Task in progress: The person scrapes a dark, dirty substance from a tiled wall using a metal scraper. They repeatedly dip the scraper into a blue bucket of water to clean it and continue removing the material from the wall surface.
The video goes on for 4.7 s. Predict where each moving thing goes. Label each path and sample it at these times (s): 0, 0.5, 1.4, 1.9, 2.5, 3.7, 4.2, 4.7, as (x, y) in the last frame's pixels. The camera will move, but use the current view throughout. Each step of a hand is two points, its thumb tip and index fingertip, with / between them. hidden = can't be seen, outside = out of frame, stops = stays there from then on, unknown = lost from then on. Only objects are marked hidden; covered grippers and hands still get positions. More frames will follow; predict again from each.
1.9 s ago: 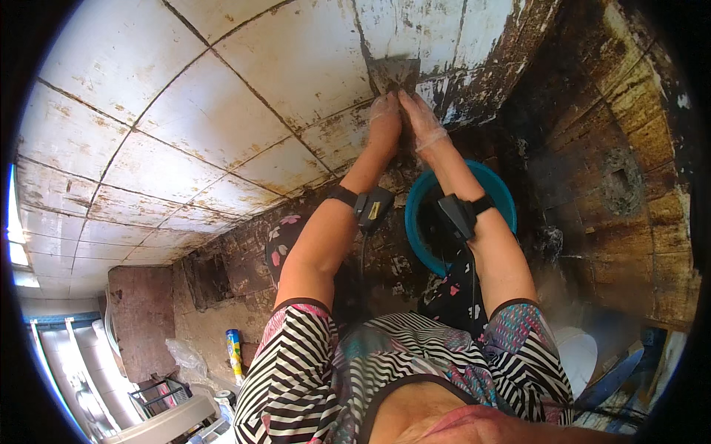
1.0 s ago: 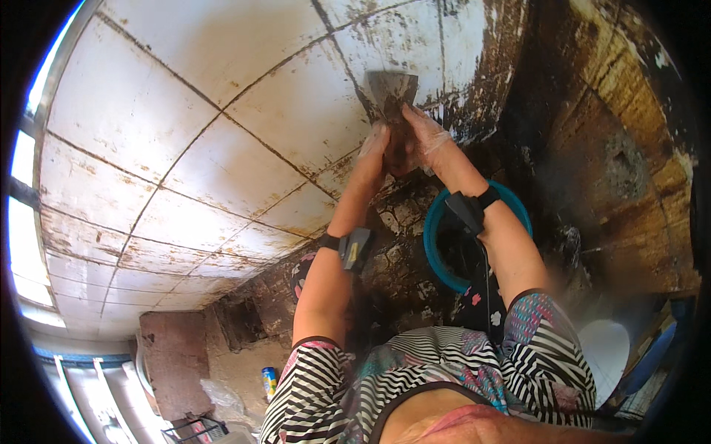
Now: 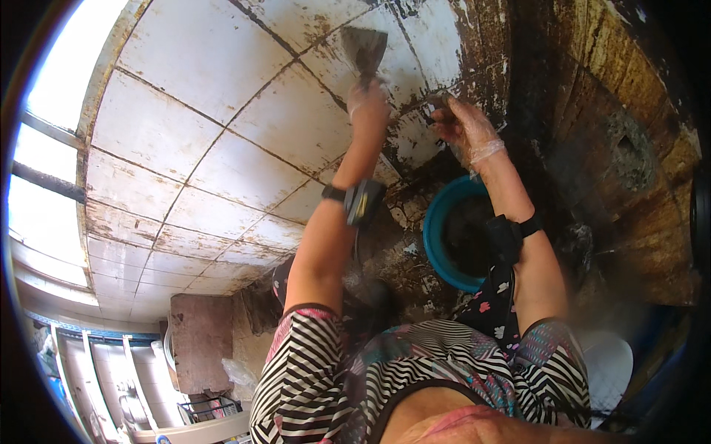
metal scraper: (364, 60) (354, 48) (458, 222) (408, 157) (427, 129) (420, 149) (398, 157) (388, 147)
left hand: (375, 91)/(377, 89) (375, 81)/(372, 84) (455, 249)/(461, 243) (415, 185)/(410, 180) (419, 151)/(415, 143) (409, 164)/(407, 160) (386, 174)/(386, 167) (369, 164)/(368, 159)

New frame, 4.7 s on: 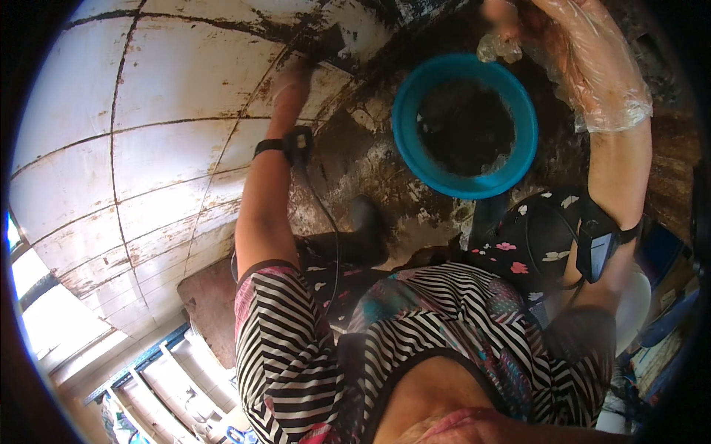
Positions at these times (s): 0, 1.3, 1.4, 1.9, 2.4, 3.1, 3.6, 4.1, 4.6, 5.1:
metal scraper: (323, 48) (321, 73) (322, 75) (348, 34) (349, 48) (340, 43) (320, 23) (431, 21) outside outside
left hand: (306, 74)/(303, 69) (321, 104)/(318, 103) (327, 102)/(323, 103) (340, 67)/(337, 62) (337, 73)/(338, 66) (329, 64)/(326, 60) (288, 30)/(314, 61) (274, 26)/outside (179, 88)/(228, 35) (176, 102)/(227, 49)

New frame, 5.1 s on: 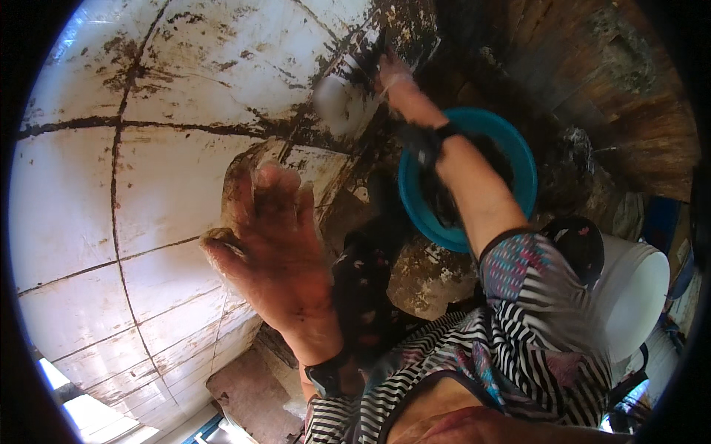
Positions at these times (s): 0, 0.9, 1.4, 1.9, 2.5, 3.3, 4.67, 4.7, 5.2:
metal scraper: (380, 48) (390, 37) (370, 36) (391, 17) (472, 186) (404, 4) outside outside (401, 47)
left hand: (202, 245)/(243, 172) (235, 211)/(286, 148) (236, 202)/(298, 141) (255, 193)/(318, 137) (219, 159)/(310, 97) (234, 157)/(302, 98) (267, 131)/(328, 95) (268, 129)/(329, 94) (346, 86)/(376, 86)
right hand: (380, 66)/(378, 67) (385, 54)/(385, 42) (377, 48)/(379, 34) (389, 33)/(388, 36) (481, 201)/(477, 185) (420, 26)/(418, 9) outside outside (390, 60)/(387, 42)

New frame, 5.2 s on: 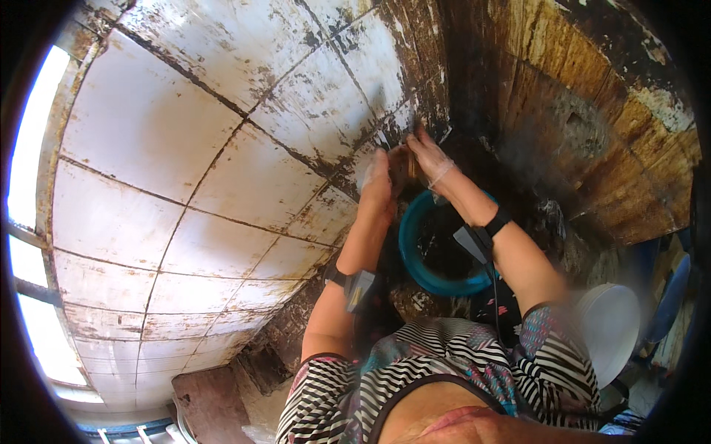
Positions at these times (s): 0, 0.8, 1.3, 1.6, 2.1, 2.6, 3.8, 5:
metal scraper: (414, 131) (318, 23) outside outside outside outside (201, 1) outside
left hand: (378, 149)/(394, 153) (320, 49)/(330, 54) outside outside outside outside (166, 25)/(164, 30) (203, 11)/(190, 22)
right hand: (406, 138)/(407, 127) (453, 112)/(444, 112) (445, 106)/(435, 106) (445, 106)/(436, 105) (447, 106)/(436, 104) (440, 108)/(429, 106) (432, 112)/(422, 113) (428, 114)/(417, 114)

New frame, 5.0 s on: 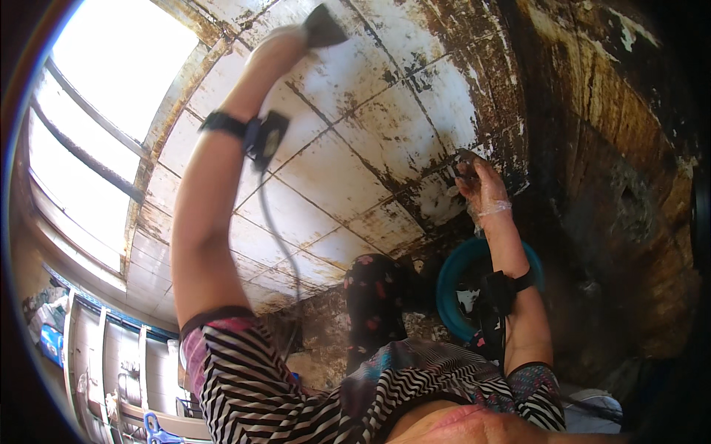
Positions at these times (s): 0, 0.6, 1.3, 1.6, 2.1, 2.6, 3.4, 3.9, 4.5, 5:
metal scraper: (319, 31) (330, 32) (350, 35) (336, 31) (344, 12) (334, 10) (303, 25) (274, 28) (251, 62) (249, 64)
left hand: (305, 41)/(297, 47) (289, 58)/(311, 32) (333, 62)/(340, 54) (320, 59)/(327, 50) (334, 44)/(337, 40) (315, 27)/(324, 23) (286, 45)/(297, 37) (251, 48)/(265, 36) (237, 85)/(244, 73) (231, 89)/(245, 71)
right hand: (477, 159)/(470, 157) (475, 157)/(469, 156) (472, 160)/(465, 159) (472, 163)/(465, 162) (478, 160)/(471, 159) (477, 161)/(471, 161) (471, 162)/(464, 160) (467, 164)/(460, 164) (460, 168)/(454, 167) (452, 177)/(447, 174)

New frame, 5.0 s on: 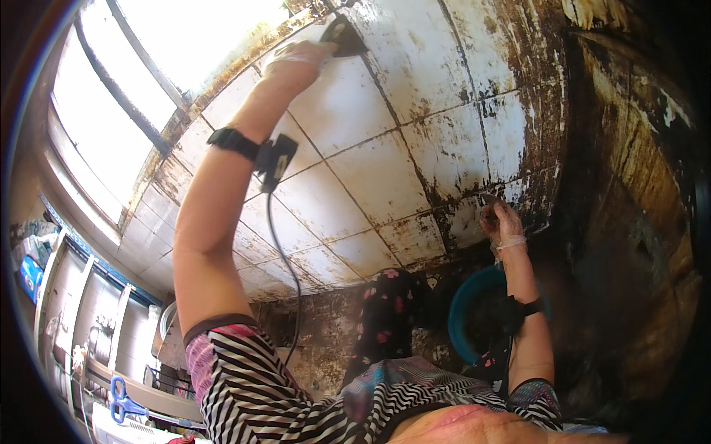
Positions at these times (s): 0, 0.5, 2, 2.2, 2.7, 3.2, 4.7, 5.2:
metal scraper: (339, 41) (334, 44) (351, 69) (353, 69) (448, 38) (456, 62) (439, 100) (512, 150)
left hand: (315, 59)/(332, 47) (314, 66)/(329, 52) (325, 93)/(337, 80) (326, 93)/(340, 79) (430, 57)/(442, 51) (438, 89)/(445, 82) (419, 123)/(427, 110) (502, 197)/(503, 168)
right hand: (497, 202)/(492, 199) (500, 209)/(495, 205) (488, 215)/(484, 211) (487, 212)/(484, 209) (486, 211)/(484, 209) (490, 209)/(485, 207) (482, 207)/(476, 204) (512, 164)/(490, 163)

